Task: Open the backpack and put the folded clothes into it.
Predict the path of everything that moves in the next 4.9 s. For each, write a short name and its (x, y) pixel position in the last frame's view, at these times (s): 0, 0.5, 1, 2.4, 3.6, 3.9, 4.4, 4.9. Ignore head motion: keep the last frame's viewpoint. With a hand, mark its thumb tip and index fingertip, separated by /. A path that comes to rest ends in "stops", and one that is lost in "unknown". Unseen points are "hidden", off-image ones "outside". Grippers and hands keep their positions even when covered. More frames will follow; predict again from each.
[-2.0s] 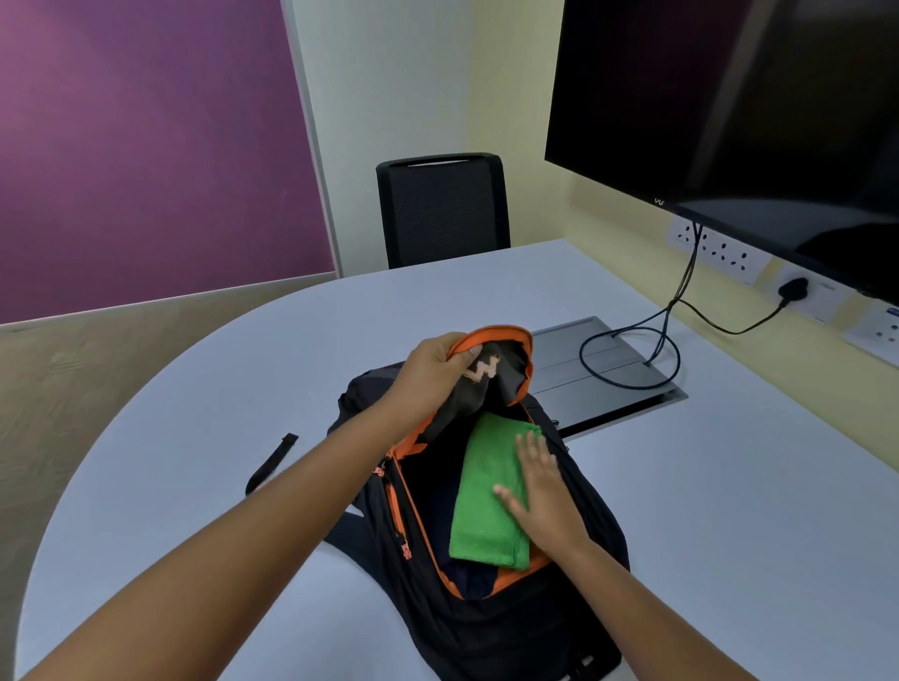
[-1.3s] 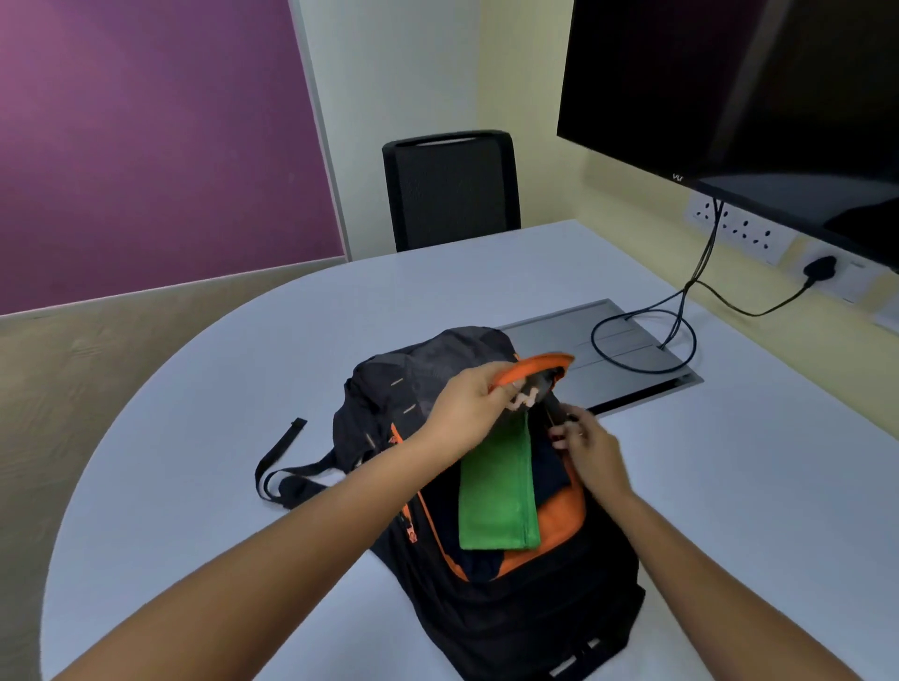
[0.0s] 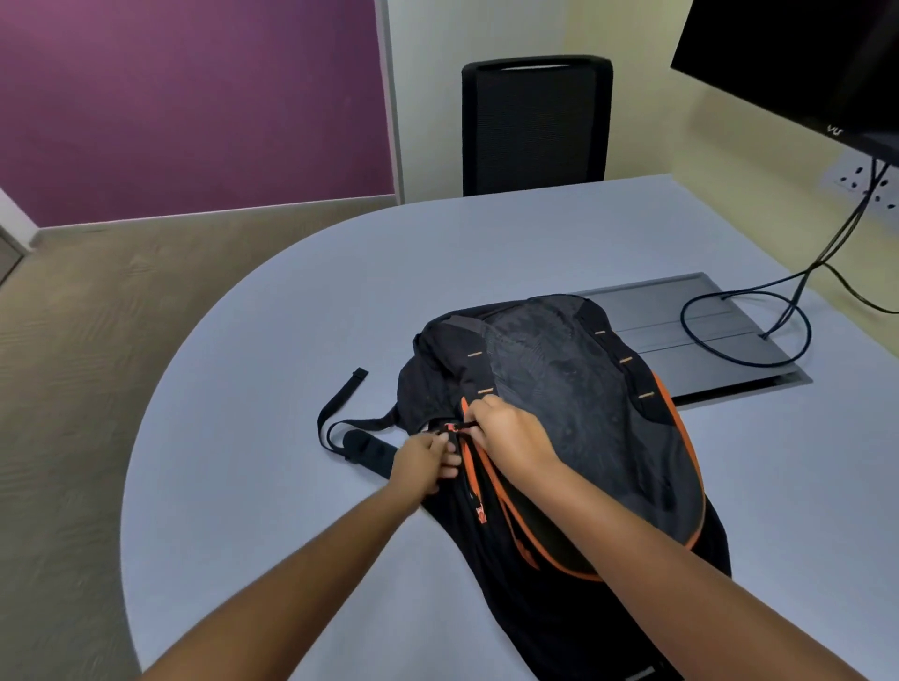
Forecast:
black and grey backpack with orange trim: (562, 456) (576, 471) (565, 484) (540, 503) (522, 512) (528, 509) (515, 494) (787, 524)
left hand: (447, 426)/(459, 447) (496, 422)/(484, 437) (475, 409)/(469, 431) (484, 525)/(478, 521) (559, 638)/(560, 639) (465, 524)/(461, 526) (430, 440)/(444, 467) (695, 431)/(672, 454)
right hand: (474, 426)/(475, 418) (507, 492)/(502, 481) (612, 645)/(616, 636) (666, 626)/(668, 620) (646, 411)/(646, 410) (638, 425)/(635, 439) (591, 453)/(583, 447) outside

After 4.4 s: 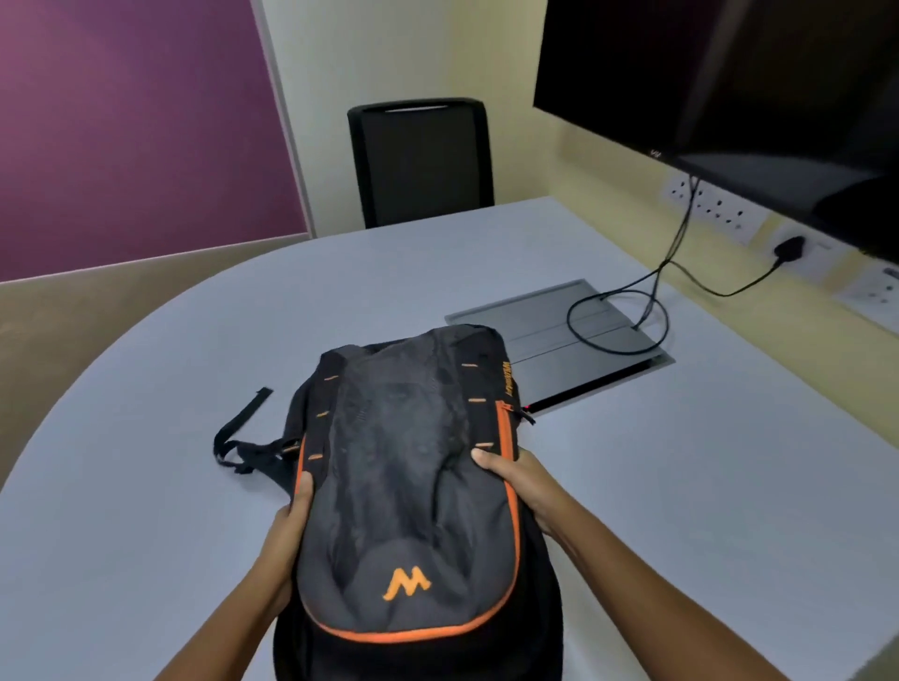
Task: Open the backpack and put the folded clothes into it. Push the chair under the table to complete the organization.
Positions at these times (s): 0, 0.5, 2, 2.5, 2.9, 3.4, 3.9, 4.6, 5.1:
black and grey backpack with orange trim: (414, 506) (633, 481) (804, 488) stops
left hand: (321, 466)/(347, 493) (558, 415)/(547, 440) (541, 351)/(504, 289) (202, 638)/(89, 495) unknown
right hand: (477, 452)/(474, 448) (756, 446)/(751, 436) (617, 375)/(651, 295) (417, 585)/(471, 433) outside unknown

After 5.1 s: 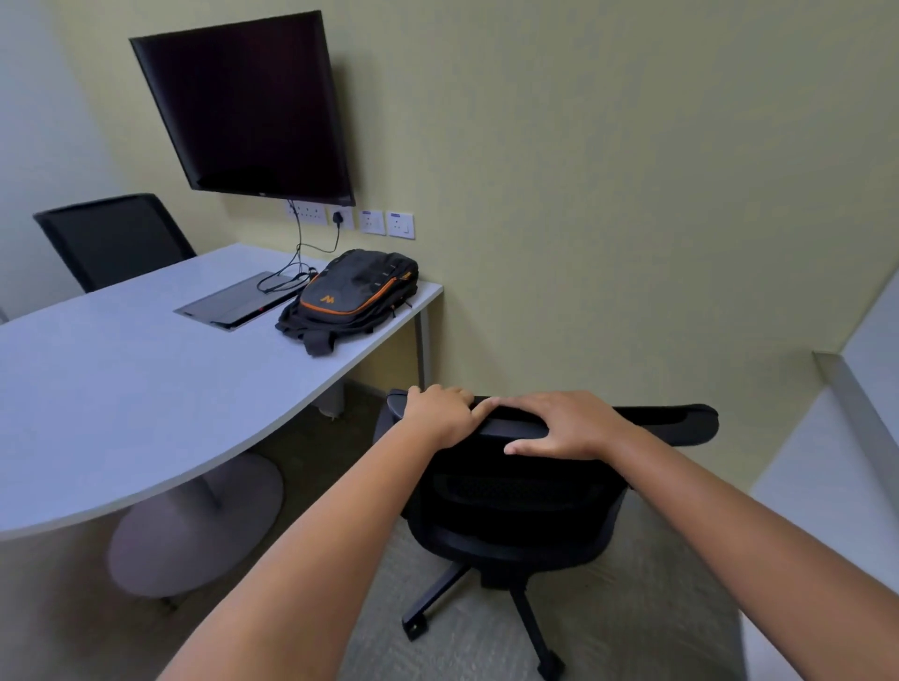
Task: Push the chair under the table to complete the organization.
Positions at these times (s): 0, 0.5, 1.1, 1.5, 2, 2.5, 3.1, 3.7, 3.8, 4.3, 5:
black wheeled office chair: (513, 484) (504, 553) (521, 479) (498, 433) (478, 378) (483, 334) (477, 317) (487, 320) (491, 325) (490, 330) (448, 315)
left hand: (494, 402)/(467, 408) (554, 488)/(502, 453) (550, 416)/(511, 382) (516, 370)/(480, 349) (490, 325)/(459, 311) (492, 284)/(453, 299) (481, 266)/(437, 282) (494, 269)/(448, 291) (497, 277)/(451, 295) (486, 285)/(452, 298) (424, 267)/(393, 288)
right hand: (504, 447)/(491, 397) (573, 496)/(544, 427) (563, 414)/(524, 376) (526, 369)/(496, 342) (498, 323)/(473, 305) (492, 288)/(465, 280) (481, 275)/(453, 269) (491, 279)/(460, 274) (497, 280)/(464, 277) (499, 282)/(467, 275) (439, 270)/(417, 268)

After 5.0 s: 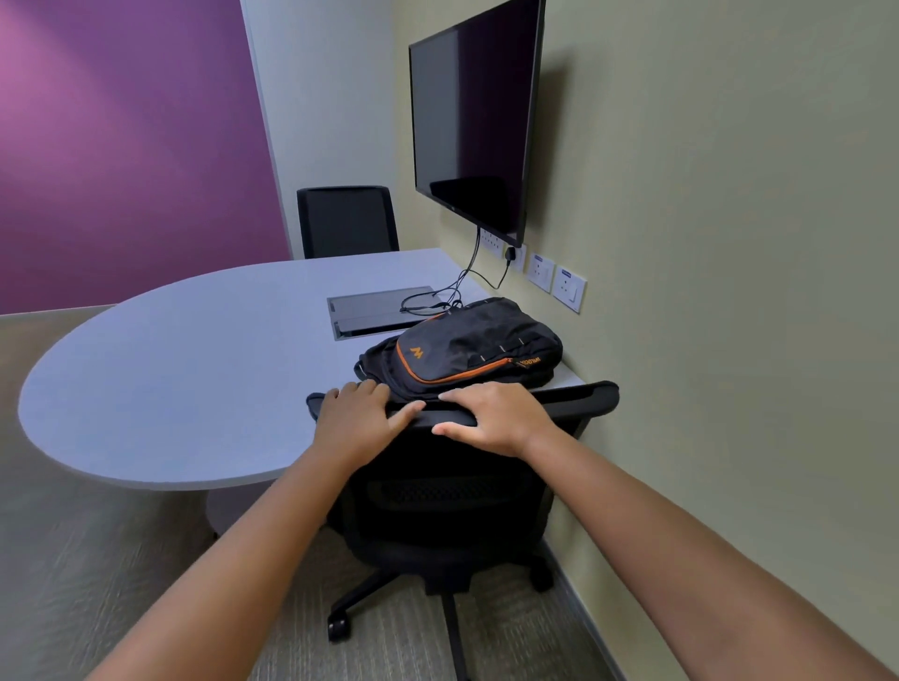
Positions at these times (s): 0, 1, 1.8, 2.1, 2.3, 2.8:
black wheeled office chair: (447, 494) (497, 633) (434, 578) (406, 512) (397, 492) (411, 454)
left hand: (421, 405)/(383, 407) (478, 511)/(425, 529) (412, 471)/(364, 484) (375, 415)/(336, 428) (366, 401)/(333, 412) (384, 373)/(352, 383)
right hand: (433, 425)/(437, 392) (513, 540)/(493, 482) (447, 470)/(435, 442) (409, 422)/(405, 400) (399, 413)/(401, 391) (417, 381)/(413, 365)

